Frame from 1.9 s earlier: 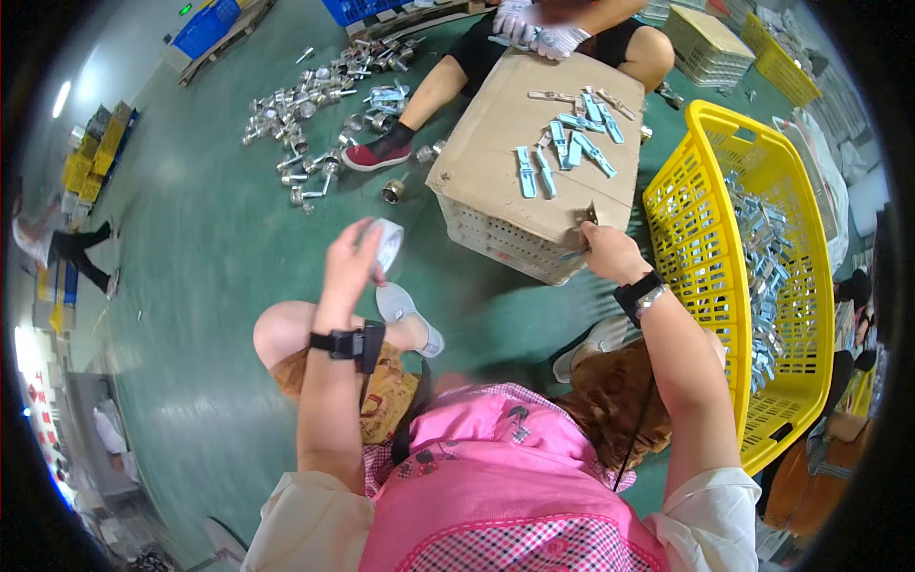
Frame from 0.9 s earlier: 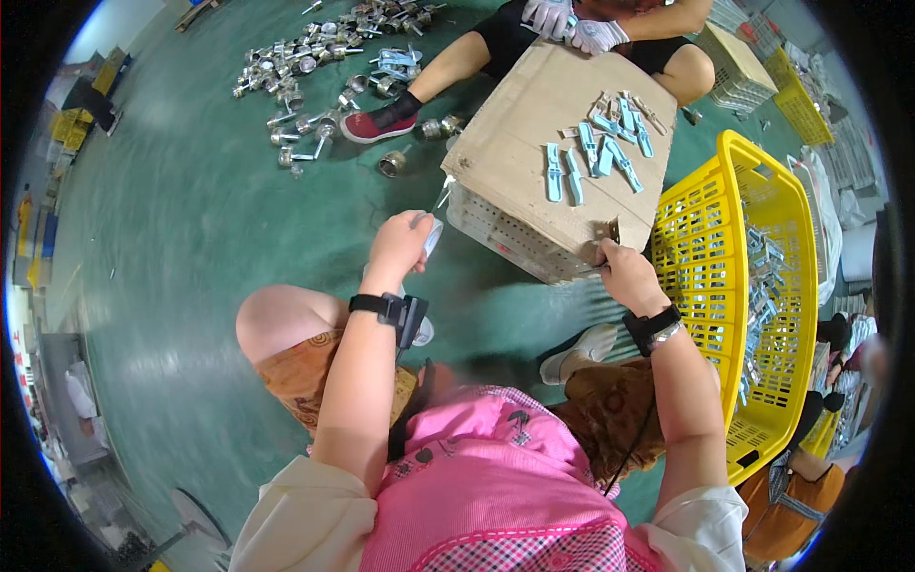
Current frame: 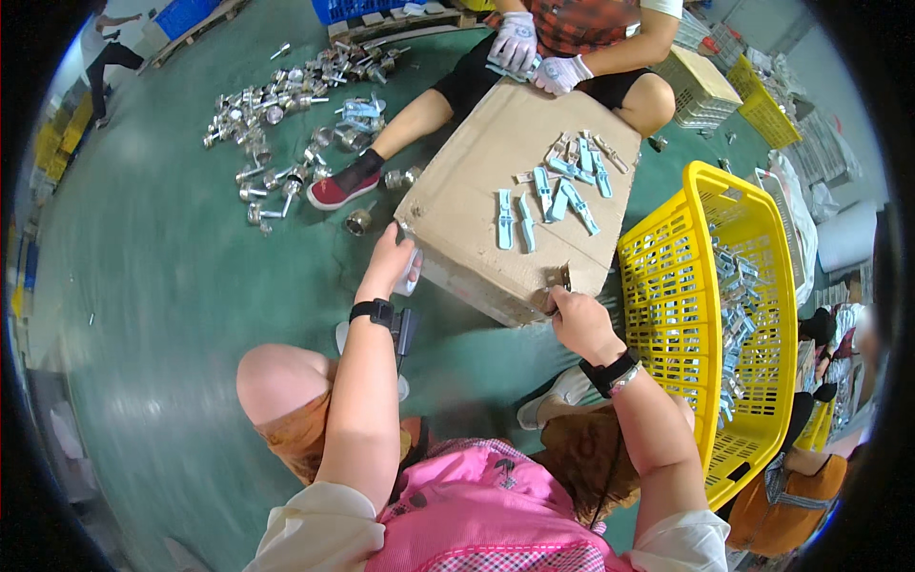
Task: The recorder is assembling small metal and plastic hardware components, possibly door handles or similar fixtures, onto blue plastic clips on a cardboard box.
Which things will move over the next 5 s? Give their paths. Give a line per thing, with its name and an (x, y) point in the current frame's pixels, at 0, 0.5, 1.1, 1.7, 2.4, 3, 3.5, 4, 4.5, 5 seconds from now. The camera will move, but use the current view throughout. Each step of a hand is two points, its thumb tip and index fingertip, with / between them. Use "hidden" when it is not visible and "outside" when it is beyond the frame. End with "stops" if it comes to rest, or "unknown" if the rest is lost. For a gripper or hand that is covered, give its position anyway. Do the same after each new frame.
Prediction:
roll of clear tape: (409, 272) (405, 271) (403, 269) (403, 270) (406, 285) (426, 318) stops
serrated metal cutter bracket: (559, 283) (554, 282) (553, 280) (554, 282) (566, 289) (589, 290) stops
cardboard-topped crate: (518, 200) (518, 200) (518, 200) (518, 200) (521, 209) (533, 212) stops
left hand: (410, 242)/(410, 224) (407, 242)/(411, 226) (404, 240)/(410, 229) (405, 241)/(412, 232) (422, 261)/(427, 261) (438, 292)/(444, 287) stops
right hand: (561, 312)/(558, 306) (556, 314)/(553, 304) (556, 315)/(550, 303) (556, 316)/(550, 306) (569, 322)/(567, 319) (590, 321)/(589, 315) stops

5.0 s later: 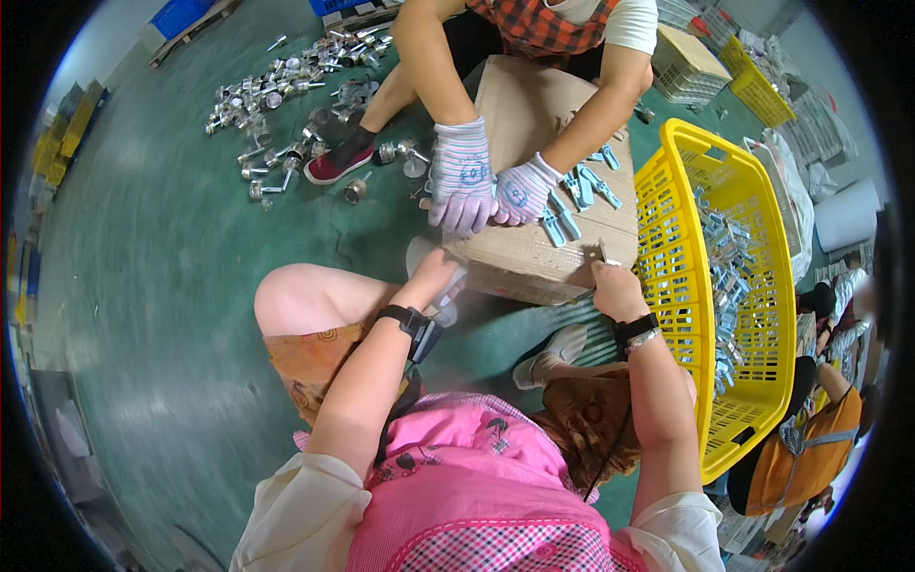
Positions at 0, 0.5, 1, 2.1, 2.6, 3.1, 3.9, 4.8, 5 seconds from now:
roll of clear tape: (449, 286) (430, 333) (449, 347) (448, 355) (451, 365) (452, 356) (456, 354) (477, 356) (477, 357)
serrated metal cutter bracket: (598, 255) (615, 253) (619, 251) (477, 302) (482, 309) (614, 252) stops
left hand: (458, 265)/(460, 261) (416, 338)/(419, 282) (462, 332)/(436, 297) (456, 322)/(465, 329) (464, 337)/(470, 343) (466, 337)/(468, 344) (468, 336)/(470, 341) (487, 339)/(488, 347) (489, 341)/(489, 348)
right hand: (602, 283)/(600, 278) (606, 285)/(613, 271) (599, 273)/(621, 248) (477, 304)/(468, 290) (492, 309)/(480, 295) (599, 260)/(602, 250) (596, 259)/(594, 256) (600, 266)/(599, 262) (600, 265)/(597, 261)

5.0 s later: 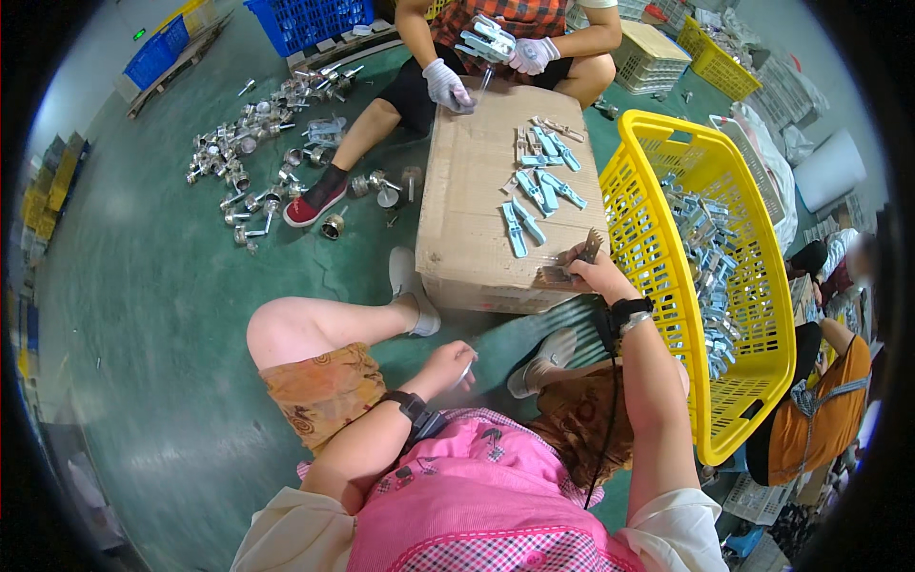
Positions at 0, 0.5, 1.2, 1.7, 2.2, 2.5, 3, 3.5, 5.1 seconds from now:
roll of clear tape: (463, 370) (463, 372) (463, 373) (464, 373) (461, 372) (460, 365) (473, 209) (446, 172) (441, 175)
serrated metal cutter bracket: (583, 253) (584, 253) (584, 252) (584, 253) (584, 252) (574, 249) (579, 241) (542, 251) (563, 248)
left hand: (472, 354)/(474, 361) (471, 355)/(473, 363) (470, 356)/(473, 362) (471, 356)/(474, 362) (469, 355)/(471, 361) (466, 348)/(469, 355) (486, 169)/(489, 181) (457, 146)/(456, 136) (444, 133)/(450, 142)
right hand: (570, 265)/(568, 262) (570, 266)/(568, 262) (570, 265)/(568, 262) (570, 265)/(568, 261) (569, 265)/(566, 260) (567, 258)/(567, 253) (573, 248)/(576, 237) (556, 271)/(557, 263) (557, 266)/(560, 258)

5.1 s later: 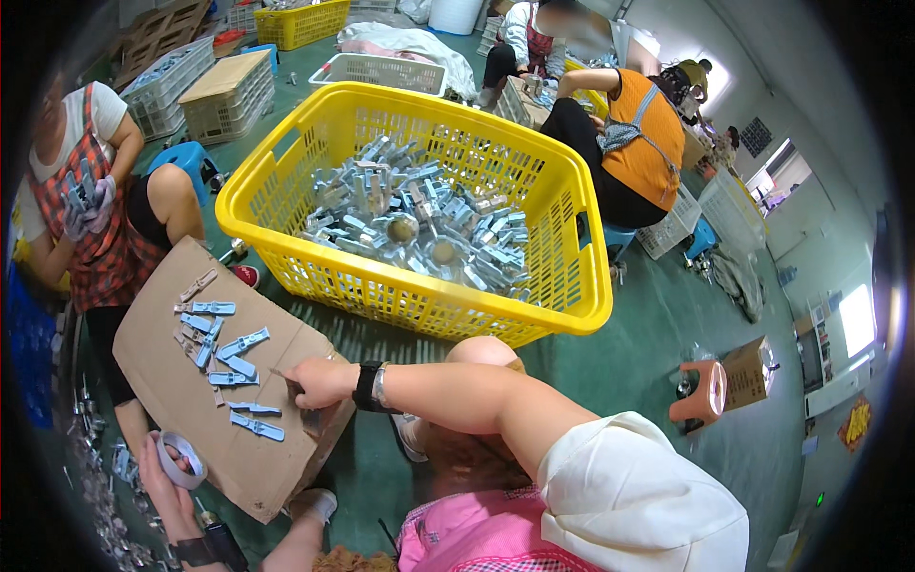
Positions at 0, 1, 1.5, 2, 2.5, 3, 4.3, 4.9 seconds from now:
roll of clear tape: (180, 459) (185, 457) (186, 455) (184, 454) (178, 448) (179, 428) outside (326, 557)
serrated metal cutter bracket: (290, 382) (310, 375) (317, 362) (315, 360) (314, 357) (318, 360) (309, 352) (316, 340)
left hand: (145, 435)/(154, 431) (155, 431)/(167, 429) (156, 431)/(167, 427) (154, 429)/(161, 423) (149, 424)/(160, 422) (152, 400)/(163, 401) outside (313, 557)/(334, 548)
right hand: (302, 402)/(299, 388) (315, 389)/(312, 381) (323, 376)/(321, 371) (320, 376)/(322, 370) (318, 372)/(319, 366) (322, 374)/(324, 370) (311, 364)/(316, 362) (314, 355)/(318, 354)

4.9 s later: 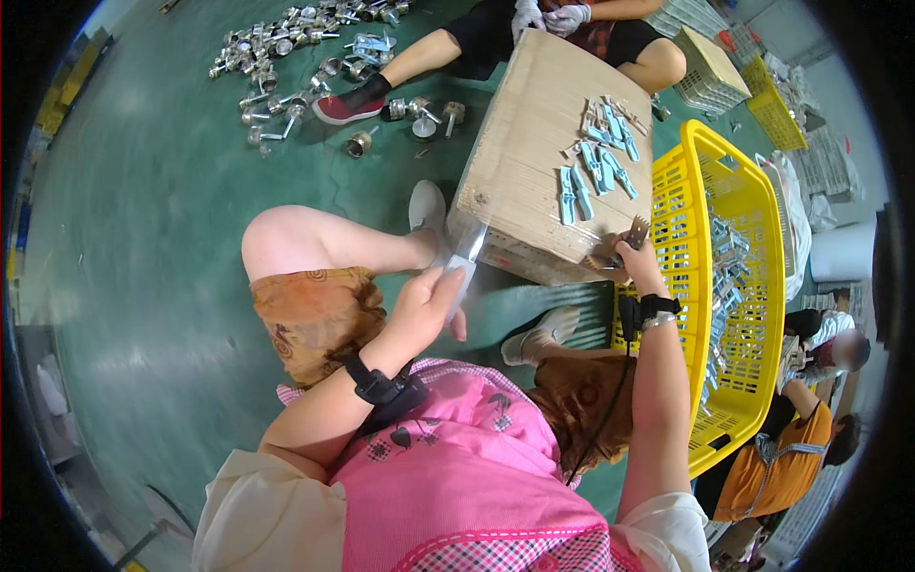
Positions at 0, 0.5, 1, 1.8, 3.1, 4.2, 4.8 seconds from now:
roll of clear tape: (456, 286) (451, 285) (453, 283) (451, 283) (469, 244) (463, 246) (459, 257)
left hand: (461, 272)/(466, 293) (458, 278)/(454, 301) (459, 273)/(458, 295) (457, 276)/(459, 294) (474, 228)/(470, 245) (464, 227)/(461, 227) (454, 232)/(453, 231)

